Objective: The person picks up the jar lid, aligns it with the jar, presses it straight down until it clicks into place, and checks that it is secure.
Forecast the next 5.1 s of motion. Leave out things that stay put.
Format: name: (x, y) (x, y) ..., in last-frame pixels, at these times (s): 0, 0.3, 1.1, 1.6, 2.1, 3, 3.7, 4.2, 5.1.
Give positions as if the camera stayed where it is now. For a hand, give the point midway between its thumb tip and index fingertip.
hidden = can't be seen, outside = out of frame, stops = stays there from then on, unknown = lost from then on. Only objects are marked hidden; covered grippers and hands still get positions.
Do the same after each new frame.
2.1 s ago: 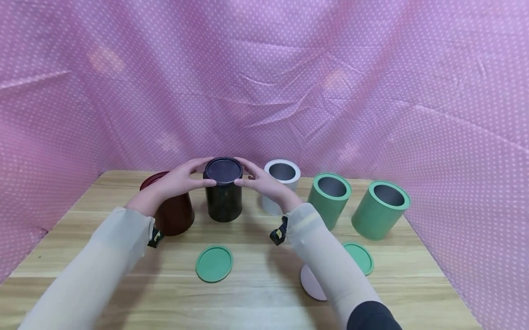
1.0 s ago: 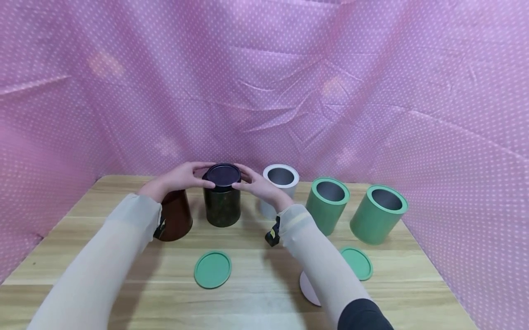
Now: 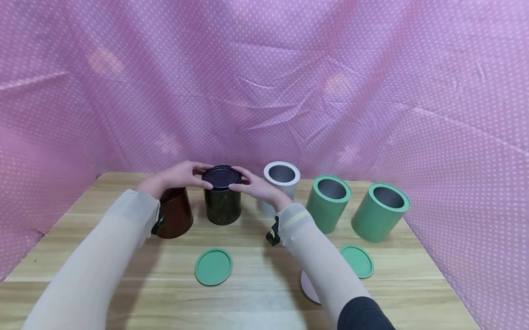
left hand: (210, 176) (211, 178) (211, 177) (210, 176) (211, 174) (210, 176) (222, 181) (255, 210) (297, 239)
right hand: (227, 176) (227, 178) (227, 176) (226, 176) (225, 175) (227, 174) (241, 189) (269, 206) (310, 235)

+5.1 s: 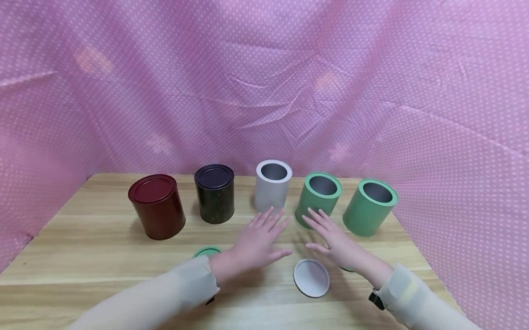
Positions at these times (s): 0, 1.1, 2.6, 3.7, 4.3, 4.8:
left hand: (287, 234) (310, 266) (304, 276) (299, 276) (304, 277) (302, 269)
right hand: (301, 230) (319, 265) (316, 277) unknown

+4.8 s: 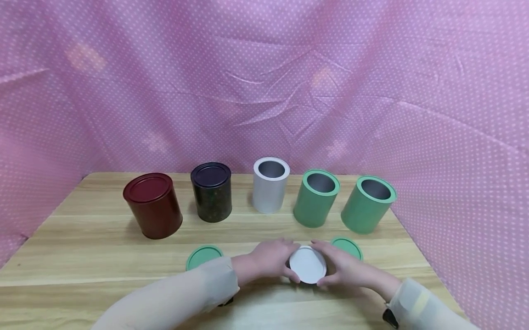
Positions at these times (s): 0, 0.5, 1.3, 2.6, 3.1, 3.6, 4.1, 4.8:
white round jar lid: (308, 265) (307, 256) (297, 243) (286, 210) (284, 198) (279, 185) (276, 174) (273, 166)
left hand: (297, 264) (296, 254) (287, 241) (274, 209) (271, 198) (266, 185) (263, 174) (262, 166)
right hand: (310, 263) (309, 255) (299, 241) (289, 210) (286, 199) (282, 185) (279, 175) (276, 165)

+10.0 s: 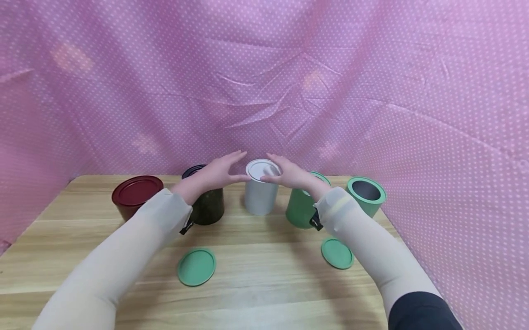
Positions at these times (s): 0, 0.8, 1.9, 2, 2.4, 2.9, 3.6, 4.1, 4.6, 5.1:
left hand: (245, 165) (226, 195) (210, 243) (208, 245) (196, 248) (191, 257) (191, 262) (189, 265) unknown
right hand: (260, 165) (246, 194) (225, 240) (223, 242) (217, 247) (204, 256) (205, 260) unknown

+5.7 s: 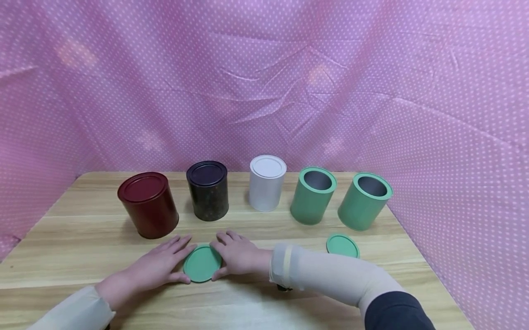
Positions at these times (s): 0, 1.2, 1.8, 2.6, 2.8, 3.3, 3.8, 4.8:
green round jar lid: (202, 263) (208, 267) (211, 264) (228, 244) (235, 242) (255, 234) (272, 221) (299, 194)
left hand: (192, 261) (197, 266) (199, 263) (214, 242) (221, 240) (240, 231) (256, 220) (282, 192)
right hand: (208, 259) (213, 262) (215, 259) (234, 240) (240, 239) (260, 231) (277, 218) (304, 194)

